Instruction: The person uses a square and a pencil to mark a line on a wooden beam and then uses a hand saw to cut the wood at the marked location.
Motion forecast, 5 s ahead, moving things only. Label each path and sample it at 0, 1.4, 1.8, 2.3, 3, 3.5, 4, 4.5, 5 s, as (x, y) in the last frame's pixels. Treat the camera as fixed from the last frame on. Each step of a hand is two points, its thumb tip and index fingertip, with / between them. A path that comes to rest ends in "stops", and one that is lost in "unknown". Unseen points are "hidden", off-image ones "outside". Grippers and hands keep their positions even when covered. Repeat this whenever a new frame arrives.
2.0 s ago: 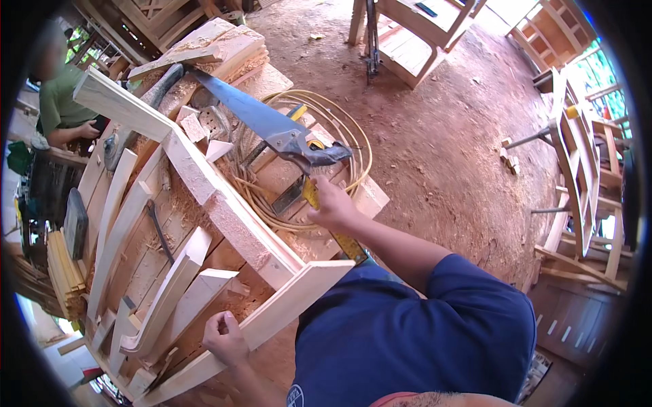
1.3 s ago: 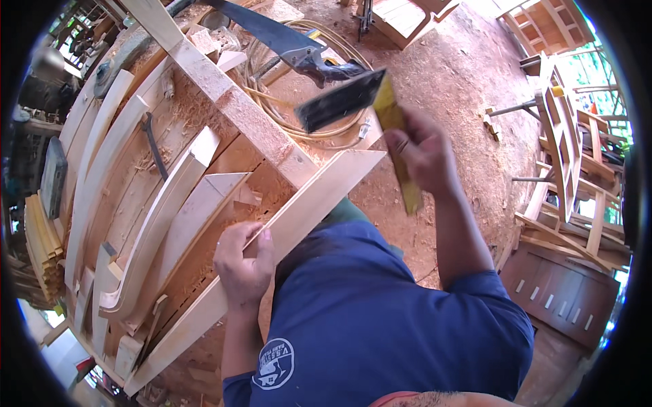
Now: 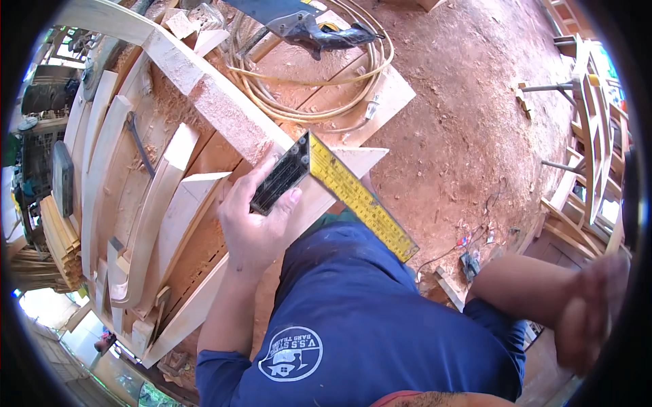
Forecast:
yellow pencil with red eraser: hidden (380, 197) (379, 197) (382, 196) (390, 187) (389, 183) (389, 180) (434, 176) (380, 142)
long wooden plank with mitred ends: (250, 249) (294, 222) (295, 225) (297, 223) (300, 213) (298, 214) (294, 222) (289, 228) (234, 272)
left hand: (292, 192)/(271, 165) (296, 204)/(270, 182) (297, 203)/(270, 180) (296, 202)/(269, 179) (295, 203)/(271, 177) (295, 201)/(272, 177) (297, 196)/(273, 174) (294, 188)/(276, 169) (298, 175)/(273, 158)
right hand: (579, 339)/(597, 315) (364, 204)/(358, 175) (361, 201)/(354, 175) (360, 196)/(353, 173) (369, 190)/(365, 168) (365, 186)/(361, 167) (368, 179)/(362, 165) (410, 169)/(407, 160) (357, 146)/(354, 129)

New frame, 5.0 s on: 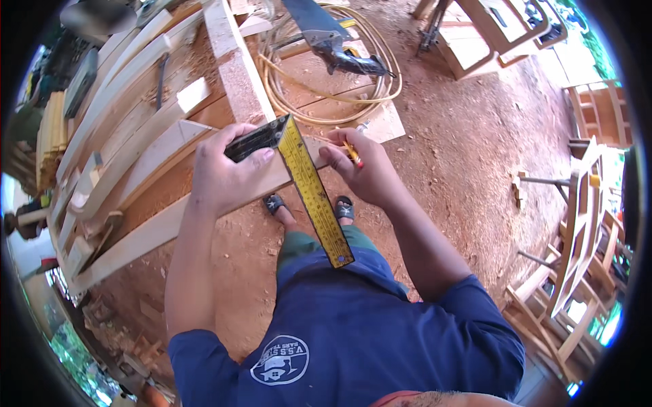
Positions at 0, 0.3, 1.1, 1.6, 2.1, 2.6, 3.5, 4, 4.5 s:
yellow try square with black handle: (306, 175) (318, 174) (312, 157) (313, 168) (304, 167) (305, 176) (300, 173) stops
yellow pencil with red eraser: (351, 154) (364, 139) (356, 116) (347, 125) (338, 134) (343, 153) (335, 152) (332, 152) (363, 168)
long wooden plank with mitred ends: (183, 216) (170, 224) (141, 237) (139, 243) (168, 231) stops
left hand: (270, 153)/(257, 134) (277, 146)/(265, 123) (271, 146)/(249, 120) (270, 151)/(249, 126) (248, 154)/(233, 131) (255, 174)/(237, 153) (251, 172)/(234, 149) stops
right hand: (329, 149)/(333, 137) (336, 137)/(328, 139) (327, 115)/(332, 131) (336, 120)/(337, 127) (311, 137)/(308, 129) (311, 165)/(310, 136) (305, 164)/(304, 134) (305, 164)/(303, 135) (339, 159)/(349, 122)

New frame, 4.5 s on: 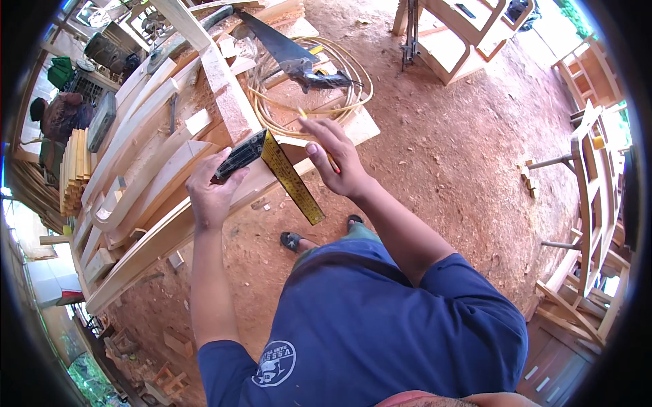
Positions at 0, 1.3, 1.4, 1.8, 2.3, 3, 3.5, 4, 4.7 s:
yellow try square with black handle: (283, 169) (284, 171) (285, 171) (285, 171) (286, 171) (288, 170) (289, 160) (158, 212) (178, 351)
yellow pencil with red eraser: (326, 151) (315, 173) (315, 173) (316, 174) (316, 180) (335, 200) (351, 175) (250, 259) (175, 322)
long wooden plank with mitred ends: (179, 224) (179, 226) (179, 226) (179, 226) (183, 227) (178, 225) (178, 217) (148, 236) (148, 236)
left hand: (244, 171)/(228, 151) (244, 173)/(228, 156) (244, 173)/(228, 155) (244, 172)/(228, 153) (247, 174)/(231, 155) (250, 170)/(236, 150) (255, 154)/(238, 136) (152, 240)/(160, 243) (172, 325)/(173, 316)
right hand: (305, 146)/(307, 116) (309, 177)/(297, 164) (309, 178)/(297, 164) (308, 181)/(297, 165) (312, 187)/(302, 175) (332, 202)/(322, 191) (351, 180)/(347, 175) (297, 220)/(301, 215) (179, 334)/(176, 327)

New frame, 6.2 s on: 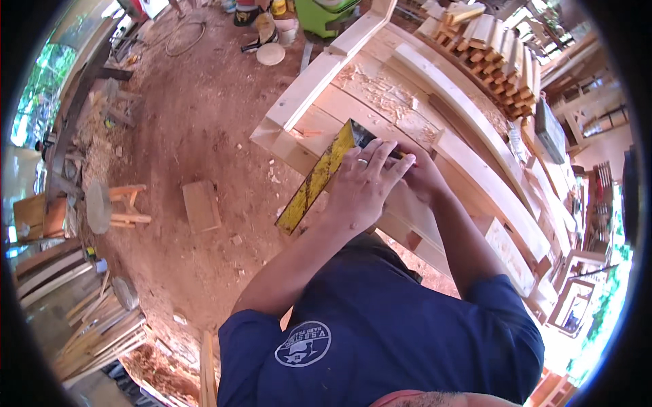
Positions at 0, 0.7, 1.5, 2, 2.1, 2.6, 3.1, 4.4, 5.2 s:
yellow try square with black handle: (326, 166) (317, 203) (317, 204) (316, 206) (316, 207) (316, 205) (316, 203) (310, 204) (312, 214)
yellow pencil with red eraser: (400, 154) (389, 183) (385, 181) (383, 183) (383, 185) (384, 184) (383, 184) (394, 171) (318, 150)
long wooden plank with mitred ends: (418, 214) (415, 261) (428, 265) (426, 264) (425, 265) (430, 264) (428, 264) (415, 241) (427, 243)
left hand: (382, 196)/(409, 156) (407, 220)/(397, 176) (409, 204)/(393, 171) (409, 211)/(395, 177) (409, 211)/(395, 177) (409, 210)/(395, 175) (409, 212)/(394, 176) (401, 197)/(384, 163) (402, 194)/(386, 175)
right hand: (385, 163)/(378, 146) (376, 202)/(374, 183) (374, 201)/(372, 184) (375, 209)/(369, 186) (375, 210)/(369, 187) (377, 209)/(369, 187) (375, 210)/(368, 186) (378, 186)/(373, 165) (308, 165)/(312, 166)

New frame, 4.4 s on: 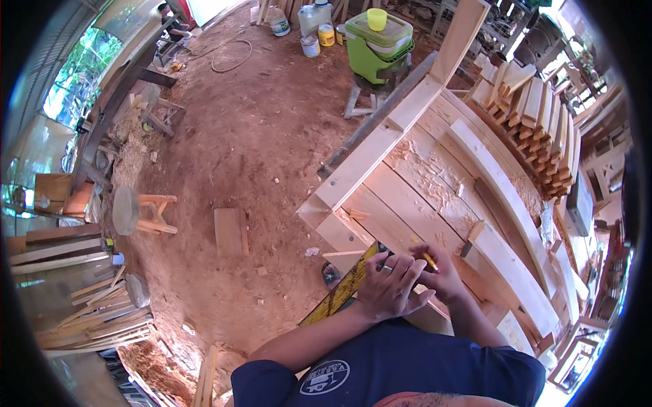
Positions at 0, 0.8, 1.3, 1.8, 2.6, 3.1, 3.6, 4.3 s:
yellow pencil with red eraser: (429, 260) (364, 246) (362, 242) (375, 215) (381, 194) (384, 236) stops
left hand: (430, 291)/(422, 260) (432, 288)/(421, 268) (433, 287)/(419, 273) stops
right hand: (412, 274)/(411, 251) (352, 260)/(356, 257) (351, 250)/(361, 252) (362, 226)/(371, 222) (365, 201)/(364, 203) (374, 253)/(375, 241) stops

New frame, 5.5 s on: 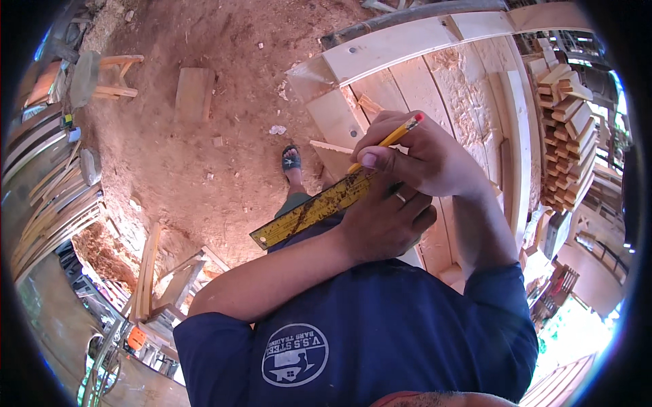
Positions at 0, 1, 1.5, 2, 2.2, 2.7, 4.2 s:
yellow try square with black handle: (324, 203) (323, 204) (323, 204) (328, 199) (321, 203) (337, 191) (487, 132)
yellow pencil with red eraser: (386, 142) (389, 157) (389, 158) (410, 141) (381, 160) (423, 134) hidden
long wooden plank with mitred ends: (410, 258) (410, 260) (410, 260) (411, 260) (411, 262) (412, 258) (436, 311)
left hand: (419, 228)/(422, 213) (421, 224)/(437, 209) (421, 225)/(436, 207) (417, 223)/(423, 209) (420, 223)/(425, 210) (414, 222)/(422, 212) (360, 162)/(356, 127)
right hand: (360, 165)/(360, 162) (356, 176)/(363, 166) (359, 170)/(365, 163) (373, 158)/(372, 156) (360, 173)/(356, 166) (394, 145)/(394, 138) outside/(454, 398)

